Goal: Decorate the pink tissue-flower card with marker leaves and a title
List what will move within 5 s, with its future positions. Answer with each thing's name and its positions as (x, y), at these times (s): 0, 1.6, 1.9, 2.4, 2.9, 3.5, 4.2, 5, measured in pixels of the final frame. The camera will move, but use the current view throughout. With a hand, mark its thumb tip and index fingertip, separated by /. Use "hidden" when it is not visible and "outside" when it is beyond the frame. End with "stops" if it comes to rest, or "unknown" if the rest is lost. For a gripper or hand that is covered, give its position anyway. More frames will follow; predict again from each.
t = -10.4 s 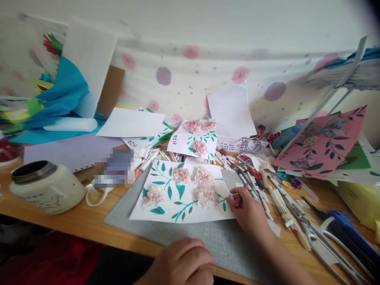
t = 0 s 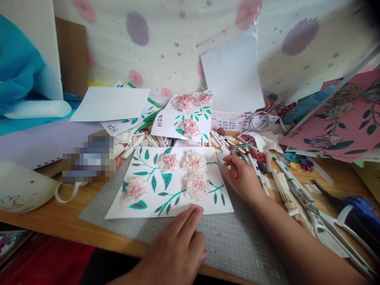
white card with pink tissue flowers and green leaves: (171, 182) (179, 196) (185, 197) (212, 184) (210, 183) stops
dark red marker: (233, 169) (230, 170) (238, 170) (263, 123) (211, 185) (203, 185) stops
clear marker cap: hidden hidden (128, 238) hidden hidden hidden (161, 208) (160, 208)
right hand: (224, 168)/(223, 162) (222, 166)/(219, 161) (228, 165)/(226, 163) (247, 124)/(246, 118) (202, 182)/(208, 184) (194, 188)/(195, 181) (196, 189)/(196, 183) (201, 185)/(199, 181)

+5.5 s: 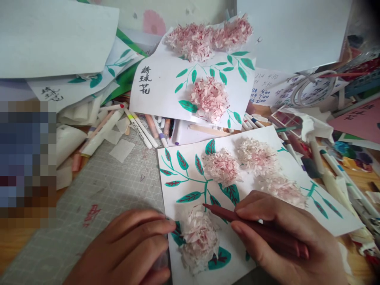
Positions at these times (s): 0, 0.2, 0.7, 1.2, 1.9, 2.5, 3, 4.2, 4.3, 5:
white card with pink tissue flowers and green leaves: (243, 200) (243, 200) (244, 201) (243, 201) (243, 203) (243, 203) (244, 204) (249, 210) stops
dark red marker: (258, 228) (255, 236) (257, 229) (248, 230) (255, 234) (268, 236) (265, 236) (262, 284) (253, 279) (255, 282)
left hand: (163, 257)/(170, 249) (164, 258)/(169, 249) (163, 257)/(168, 249) (165, 258)/(169, 249) (166, 260)/(169, 248) (165, 262)/(172, 244) (165, 263)/(171, 244) outside/(178, 278) outside/(178, 278) outside/(179, 277)
right hand: (236, 222)/(238, 223) (235, 229)/(239, 231) (236, 224)/(239, 225) (232, 221)/(234, 223) (236, 227)/(239, 233) (246, 223)/(249, 235) (243, 223)/(251, 236) (239, 271)/outside (236, 271)/outside (237, 265)/outside

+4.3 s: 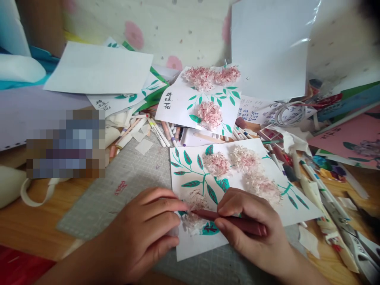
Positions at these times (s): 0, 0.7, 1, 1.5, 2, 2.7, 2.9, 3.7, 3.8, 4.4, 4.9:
white card with pink tissue flowers and green leaves: (235, 192) (233, 195) (232, 195) (231, 195) (233, 197) (232, 194) (230, 192) (224, 191) stops
dark red marker: (230, 221) (231, 222) (229, 226) (227, 228) (248, 217) (242, 212) (223, 207) (205, 203) (205, 200) (211, 193) (213, 191)
left hand: (177, 234)/(181, 230) (179, 231)/(182, 230) (178, 228)/(181, 225) (178, 222)/(179, 222) (175, 223)/(174, 225) (177, 222)/(176, 224) (176, 222)/(173, 225) (176, 228)/(171, 229) (176, 228)/(171, 229) (174, 227)/(170, 230) (174, 225)/(170, 229)
right hand: (221, 220)/(228, 226) (222, 216)/(228, 226) (218, 220)/(222, 227) (214, 222)/(218, 232) (235, 209)/(243, 221) (227, 204)/(234, 215) (210, 197)/(219, 209) (193, 192)/(204, 207) (193, 190)/(203, 204) (198, 184)/(210, 197) (201, 183)/(213, 194)

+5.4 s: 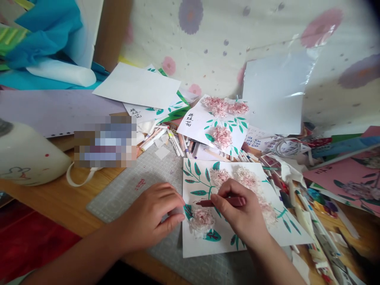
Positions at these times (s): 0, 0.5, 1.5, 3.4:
white card with pink tissue flowers and green leaves: (236, 204) (233, 206) (254, 218) (224, 198)
dark red marker: (221, 203) (220, 207) outside (175, 186)
clear marker cap: (176, 211) (175, 210) (201, 266) (190, 182)
left hand: (183, 212)/(181, 217) (183, 212)/(181, 216) (210, 277)/(209, 265) (173, 193)/(168, 187)
right hand: (213, 194)/(223, 205) (208, 199)/(220, 210) outside (261, 241)/(256, 225)

